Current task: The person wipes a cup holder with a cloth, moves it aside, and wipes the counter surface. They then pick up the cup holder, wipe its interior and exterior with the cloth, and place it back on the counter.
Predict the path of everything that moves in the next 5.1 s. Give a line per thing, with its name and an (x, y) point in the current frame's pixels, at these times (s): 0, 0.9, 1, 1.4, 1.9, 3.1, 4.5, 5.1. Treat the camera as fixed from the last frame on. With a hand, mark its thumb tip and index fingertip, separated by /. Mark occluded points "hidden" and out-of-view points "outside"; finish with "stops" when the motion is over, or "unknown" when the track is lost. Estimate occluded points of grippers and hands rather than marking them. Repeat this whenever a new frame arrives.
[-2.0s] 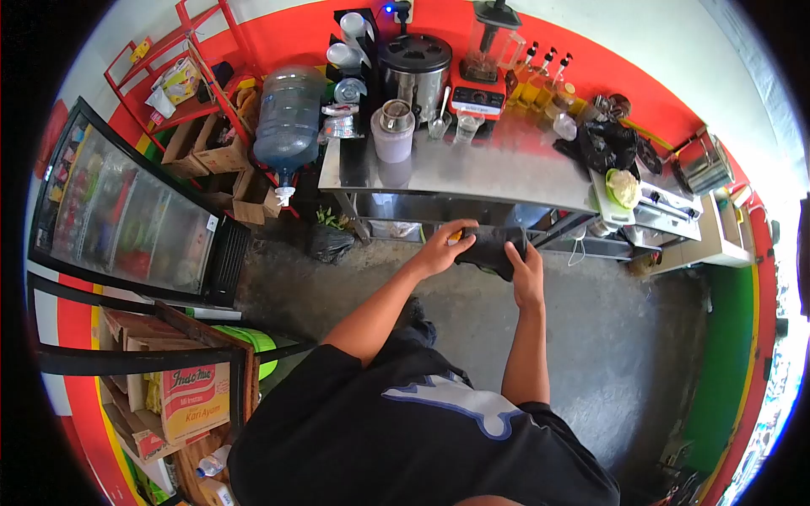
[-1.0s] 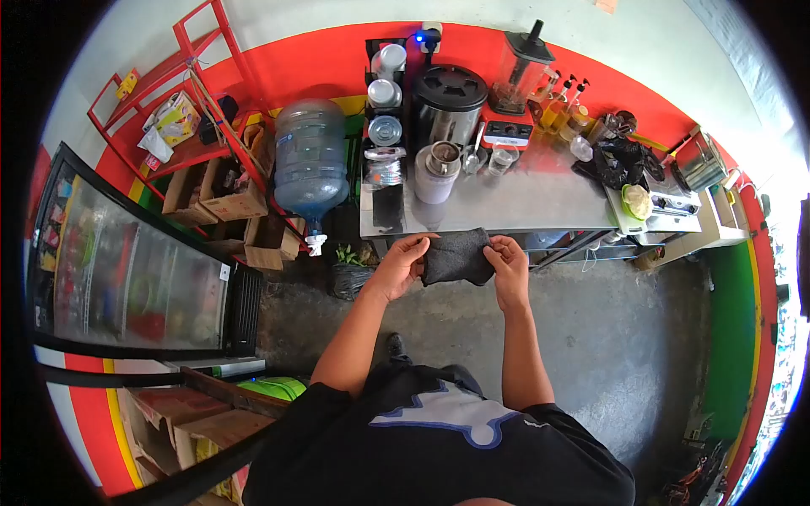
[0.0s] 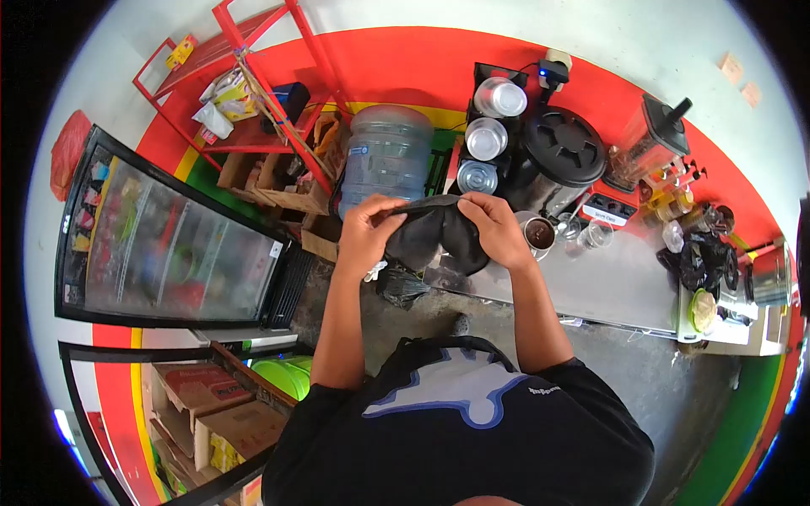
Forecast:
green and dark grey cloth: (434, 234) (381, 216) (377, 215) (416, 203) (443, 208) (452, 213) (461, 218) (454, 206)
left hand: (405, 216)/(407, 196) (337, 182)/(359, 182) (342, 187)/(366, 183) (393, 192)/(412, 188) (442, 203)/(441, 191) (456, 190)/(473, 190) (463, 194)/(474, 199) (453, 190)/(461, 191)
right hand: (460, 199)/(453, 210) (416, 156)/(413, 147) (426, 166)/(425, 159) (491, 188)/(496, 182) (476, 203)/(507, 181) (457, 205)/(513, 202) (454, 213)/(509, 206) (458, 216)/(507, 205)

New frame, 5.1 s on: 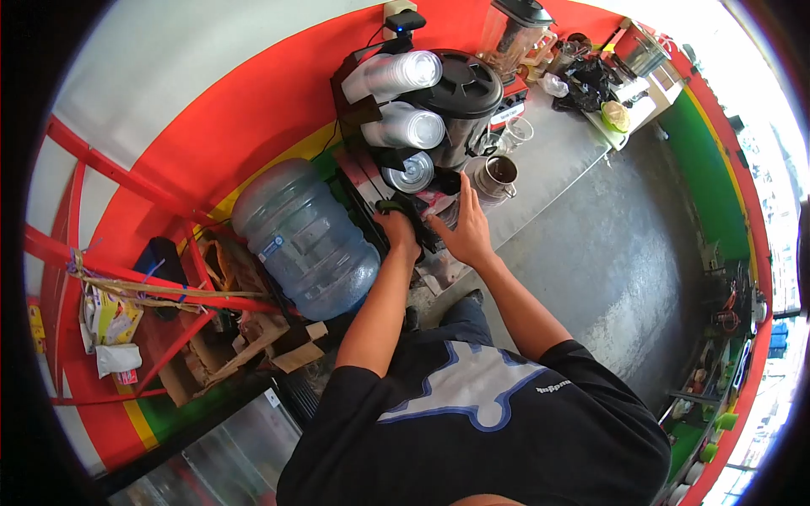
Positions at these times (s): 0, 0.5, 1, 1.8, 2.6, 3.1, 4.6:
green and dark grey cloth: (397, 213) (401, 214) (396, 214) (392, 206) (401, 224) (397, 227) (379, 196)
left hand: (386, 199)/(389, 195) (392, 198)/(403, 192) (394, 192)/(407, 182) (385, 183)/(395, 170) (419, 206)/(400, 192) (415, 200)/(397, 188) (378, 172)/(379, 161)
right hand: (432, 216)/(466, 169) (440, 208)/(468, 169) (437, 206)/(465, 169) (431, 210)/(465, 167) (443, 220)/(466, 171) (420, 203)/(456, 154) (432, 223)/(448, 205)

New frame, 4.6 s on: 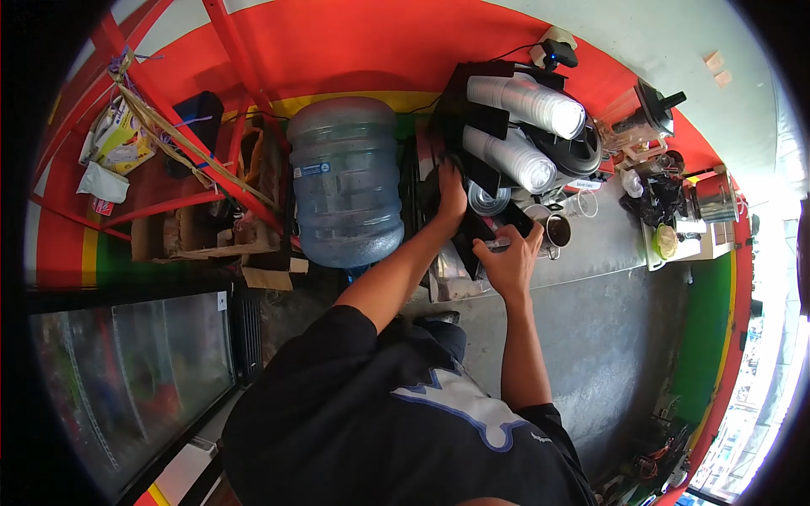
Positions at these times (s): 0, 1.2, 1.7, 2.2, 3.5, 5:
green and dark grey cloth: (437, 185) (453, 178) (458, 175) (453, 191) (449, 190) (424, 148)
left hand: (450, 163)/(455, 153) (479, 172)/(474, 151) (488, 174)/(488, 156) (485, 181)/(486, 161) (479, 167)/(466, 152) (444, 127)/(449, 129)
right hand: (478, 240)/(499, 233) (477, 241)/(500, 234) (478, 242)/(499, 232) (478, 242)/(499, 232) (479, 244)/(502, 232) (479, 256)/(507, 230)

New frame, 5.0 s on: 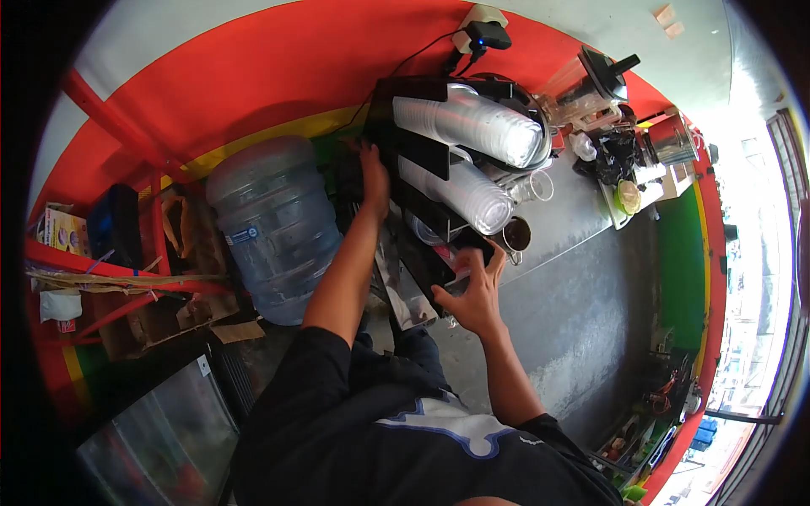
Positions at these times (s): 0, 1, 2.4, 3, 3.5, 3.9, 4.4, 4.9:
green and dark grey cloth: (353, 171) (363, 205) (380, 200) (353, 167) (359, 155) (359, 185) (360, 181) (364, 176)
left hand: (370, 144)/(376, 142) (384, 168)/(379, 158) (409, 206)/(398, 177) (370, 136)/(365, 127) (372, 132)/(373, 125) (372, 157)/(376, 152) (375, 159)/(376, 157) (379, 160)/(377, 152)
right hand: (436, 287)/(461, 252) (432, 228)/(507, 202) (436, 238)/(503, 206) (437, 246)/(508, 208) (438, 245)/(506, 209) (438, 245)/(505, 208) (438, 247)/(504, 213) (436, 246)/(501, 215)

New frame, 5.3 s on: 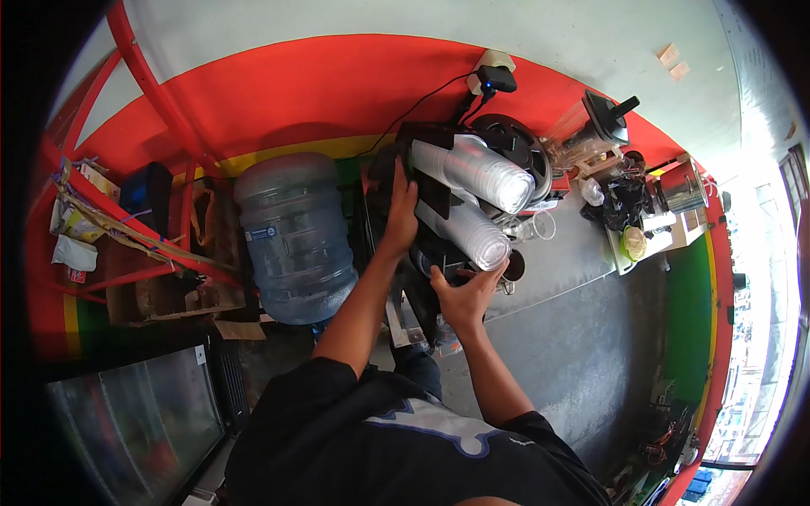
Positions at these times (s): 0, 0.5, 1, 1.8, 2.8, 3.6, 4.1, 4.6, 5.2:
green and dark grey cloth: (386, 175) (386, 167) (386, 178) (372, 192) (399, 152) (400, 157) (394, 165) (397, 183) (388, 184)
left hand: (398, 174)/(395, 157) (402, 164)/(397, 145) (400, 174)/(396, 155) (387, 174)/(385, 166) (430, 165)/(423, 130) (421, 165)/(422, 134) (412, 167)/(404, 141) (426, 176)/(418, 151) (416, 173)/(403, 151)

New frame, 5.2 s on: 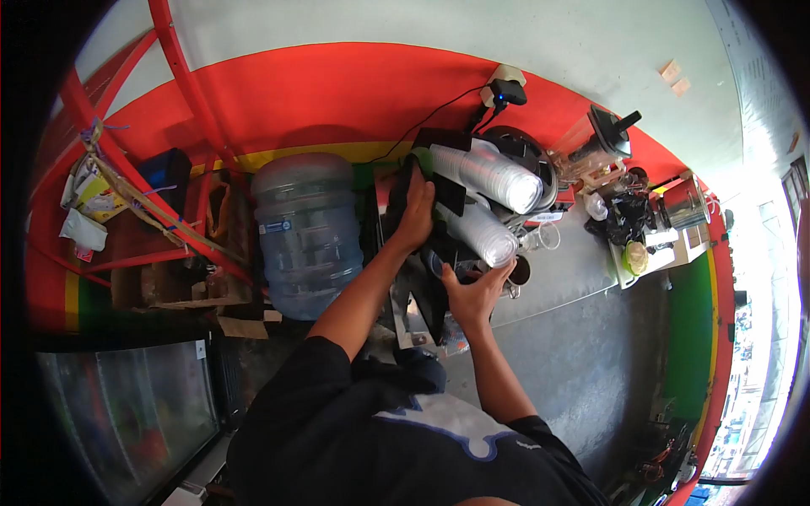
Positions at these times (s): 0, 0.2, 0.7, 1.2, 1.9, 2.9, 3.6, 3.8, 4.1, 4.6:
green and dark grey cloth: (402, 187) (397, 176) (383, 203) (389, 250) (444, 351) (512, 351) (451, 334) (452, 316) (456, 335) (446, 320)
left hand: (431, 177)/(418, 157) (421, 180)/(410, 156) (399, 190)/(406, 184) (403, 242)/(409, 232) (417, 296)/(433, 282) (525, 345)/(523, 337) (464, 323)/(487, 296) (469, 327)/(491, 299) stops
right hand: (443, 261)/(504, 246) (444, 264)/(508, 243) (440, 269)/(506, 255) (439, 244)/(498, 229) (479, 284)/(506, 242) (510, 329)/(488, 328) (485, 306)/(451, 305) (481, 290)/(449, 284) (482, 304)/(454, 299) (463, 289)/(443, 285)

